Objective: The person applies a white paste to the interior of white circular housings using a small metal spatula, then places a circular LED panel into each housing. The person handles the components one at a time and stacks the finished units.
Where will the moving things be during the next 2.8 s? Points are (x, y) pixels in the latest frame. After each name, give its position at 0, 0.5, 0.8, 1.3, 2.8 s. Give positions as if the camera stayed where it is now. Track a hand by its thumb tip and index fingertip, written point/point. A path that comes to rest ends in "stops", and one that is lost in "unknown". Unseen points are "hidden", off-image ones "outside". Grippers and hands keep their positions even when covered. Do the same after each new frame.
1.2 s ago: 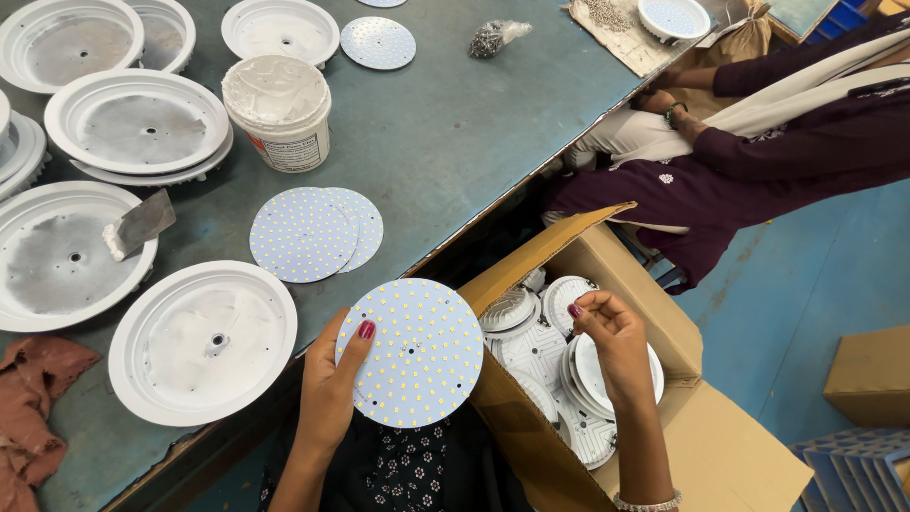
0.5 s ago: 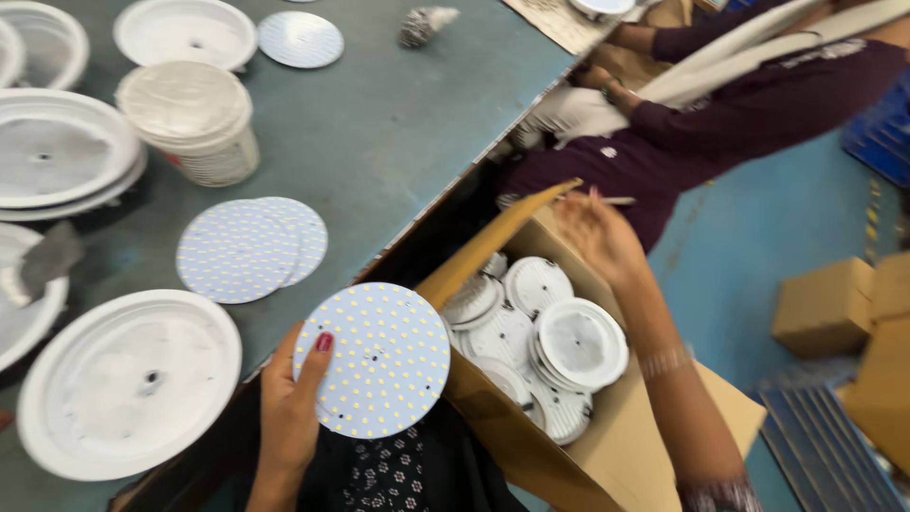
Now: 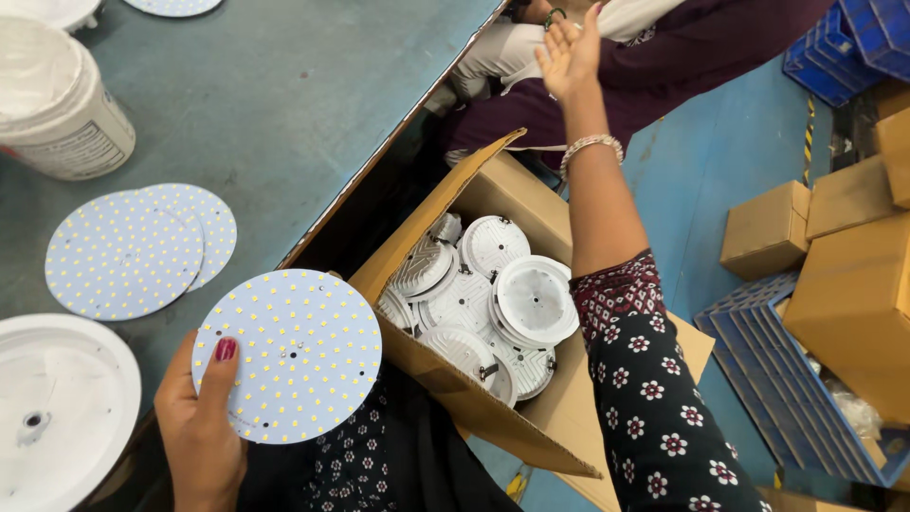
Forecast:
round LED panel: (289, 356) (355, 145) (358, 133) (363, 138) (365, 139)
left hand: (226, 344)/(242, 323) (318, 136)/(323, 138) (328, 121)/(327, 134) (335, 122)/(333, 132) (336, 122)/(337, 131)
right hand: outside (584, 22)/(544, 21) (578, 40)/(543, 30) (581, 63)/(556, 49) (542, 86)/(513, 119)

